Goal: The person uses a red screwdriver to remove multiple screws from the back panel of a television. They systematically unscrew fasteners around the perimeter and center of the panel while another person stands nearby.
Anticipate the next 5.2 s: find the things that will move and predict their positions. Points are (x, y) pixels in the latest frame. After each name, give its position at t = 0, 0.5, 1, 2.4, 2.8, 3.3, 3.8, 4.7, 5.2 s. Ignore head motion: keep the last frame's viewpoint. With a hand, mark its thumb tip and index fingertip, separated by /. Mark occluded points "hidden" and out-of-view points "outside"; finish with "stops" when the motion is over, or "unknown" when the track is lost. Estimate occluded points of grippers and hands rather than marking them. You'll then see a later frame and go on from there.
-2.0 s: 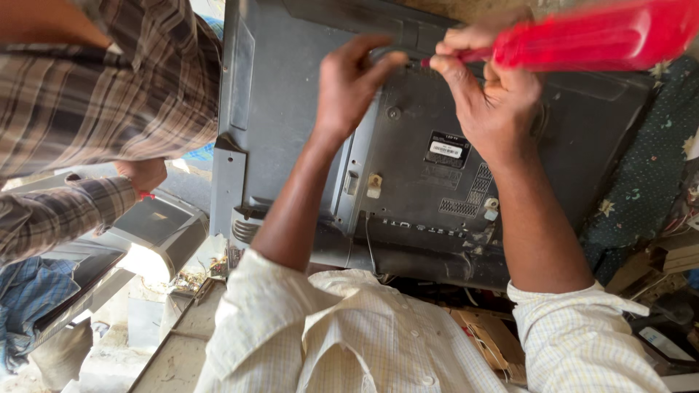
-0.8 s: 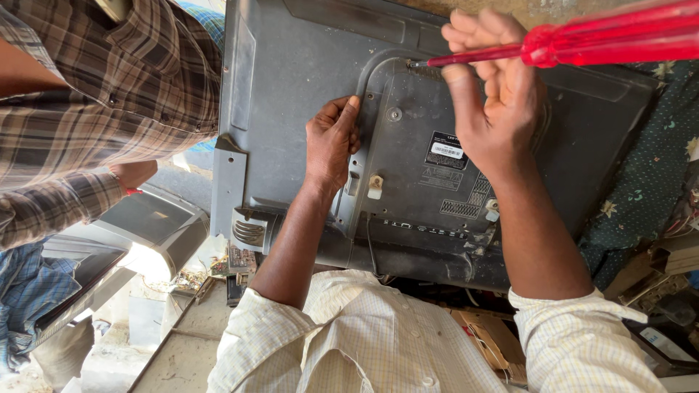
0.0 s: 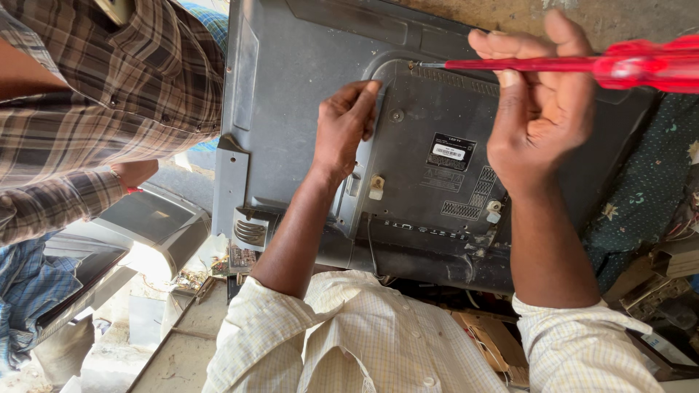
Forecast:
red screwdriver: (598, 66) (648, 135) outside outside outside outside (667, 172) (696, 130) (690, 118)
left hand: (374, 89)/(380, 88) (408, 63)/(405, 58) (392, 60)/(387, 64) (390, 62)/(391, 60) (396, 61)/(390, 62) (390, 29)/(390, 42) (490, 109)/(488, 88) (521, 110)/(524, 90) (492, 96)/(518, 63)
right hand: (511, 58)/(554, 10) (604, 114)/(681, 99) outside outside outside (695, 137)/outside (636, 170)/outside outside outside

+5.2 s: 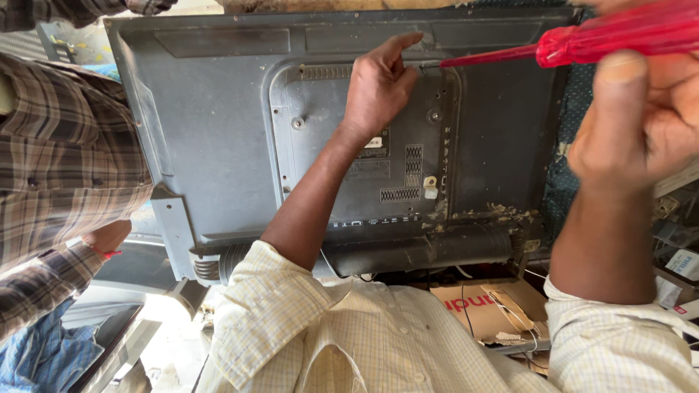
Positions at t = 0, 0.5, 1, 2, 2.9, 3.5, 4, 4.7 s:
red screwdriver: (559, 47) (558, 32) (527, 54) (531, 30) (545, 15) (556, 35) (559, 27) (571, 29)
left hand: (408, 70)/(419, 31) (407, 71)/(419, 36) (411, 73)/(421, 39) (463, 68)/(475, 44) (465, 64)/(458, 51) (466, 69)/(444, 58) (443, 88)/(439, 53) (423, 99)/(405, 71)
right hand: (654, 52)/(619, 35) outside/(590, 59) outside/(606, 53) (566, 53)/(590, 36) (482, 38)/(500, 8) (466, 44)/(491, 5) (482, 49)/(503, 8) (494, 46)/(523, 5)

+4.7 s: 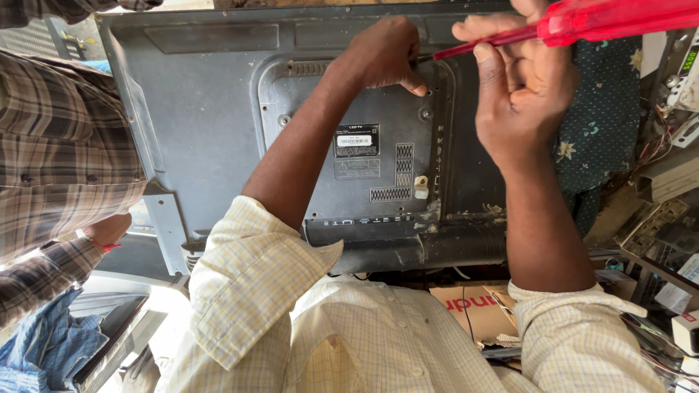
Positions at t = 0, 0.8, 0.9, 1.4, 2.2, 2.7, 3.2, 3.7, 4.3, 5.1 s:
red screwdriver: (561, 24) (572, 40) (580, 60) (632, 148) (618, 178) (616, 180) (610, 181) (604, 163) (611, 107) (580, 114)
left hand: (419, 96)/(401, 67) (423, 87)/(406, 66) (423, 81)/(406, 66) (410, 61)/(407, 60) (403, 55)/(407, 57) (406, 54)/(402, 59) (411, 40)/(399, 54) (396, 27)/(397, 33) (438, 74)/(437, 65) (482, 117)/(496, 91)
right hand: (482, 42)/outside (499, 43)/(543, 4) (514, 55)/(563, 25) (682, 149)/(671, 139) (626, 174)/(669, 163) (627, 178)/(688, 175) (615, 177)/(656, 164) outside/(692, 172) outside/(686, 101) (633, 136)/(695, 112)

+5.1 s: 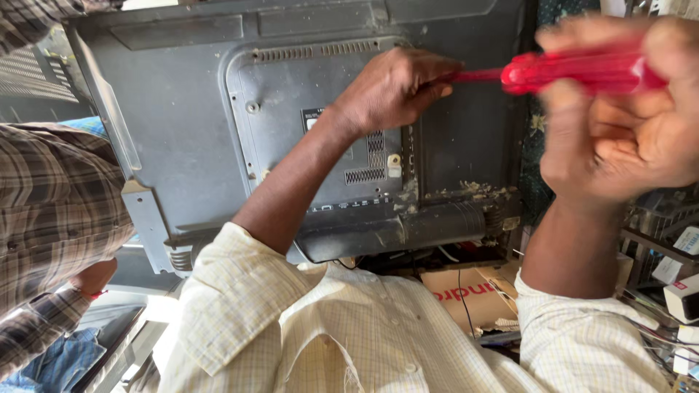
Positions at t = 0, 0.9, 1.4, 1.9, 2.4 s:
red screwdriver: (535, 73) (539, 43) (547, 47) (555, 69) (565, 67)
left hand: (449, 91)/(460, 64) (455, 83)/(449, 63) (416, 78)/(436, 60) (400, 66)/(415, 72) (405, 66)/(416, 73)
right hand: (578, 82)/(630, 51) (459, 64)/(485, 33) (475, 67)/(503, 22) (476, 69)/(497, 37) (481, 80)/(507, 49)

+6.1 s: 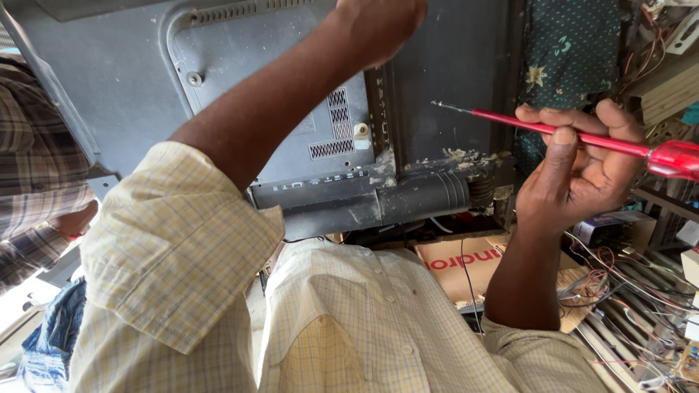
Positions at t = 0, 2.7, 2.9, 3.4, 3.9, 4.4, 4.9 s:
red screwdriver: (612, 144) (646, 288) (597, 315) (569, 309) (582, 292) (552, 309) (563, 310)
left hand: (407, 6)/(408, 13) (436, 100)/(418, 39) (403, 217)/(387, 170) (379, 223)/(367, 192) stops
right hand: (567, 127)/(609, 106) (624, 305)/(634, 285) (583, 332)/(592, 310) (591, 305)/(560, 277) (598, 331)/(612, 291) (535, 341)/(561, 309) (561, 360)/(610, 348)

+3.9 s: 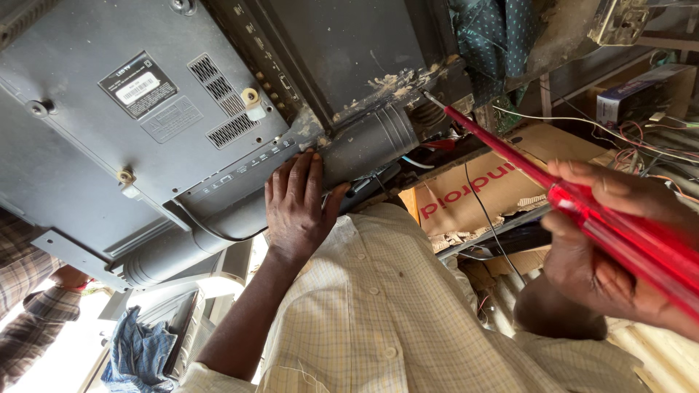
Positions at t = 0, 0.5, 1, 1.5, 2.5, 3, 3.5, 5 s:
red screwdriver: (568, 199) (548, 222) (561, 219) (557, 219) (556, 237) (568, 232) (564, 211) (561, 138)
left hand: (345, 184)/(316, 156) (344, 186)/(316, 156) (345, 188)/(317, 158) (345, 187)/(317, 159) (346, 191)/(317, 164) (347, 194)/(317, 166) (349, 193)/(318, 163) (490, 124)/(518, 93)
right hand: (595, 239)/(603, 186) (537, 262)/(556, 220) (571, 275)/(622, 250) (564, 270)/(615, 245) (561, 285)/(606, 252) (561, 270)/(573, 264) (556, 251)/(572, 247) (534, 182)/(550, 179)

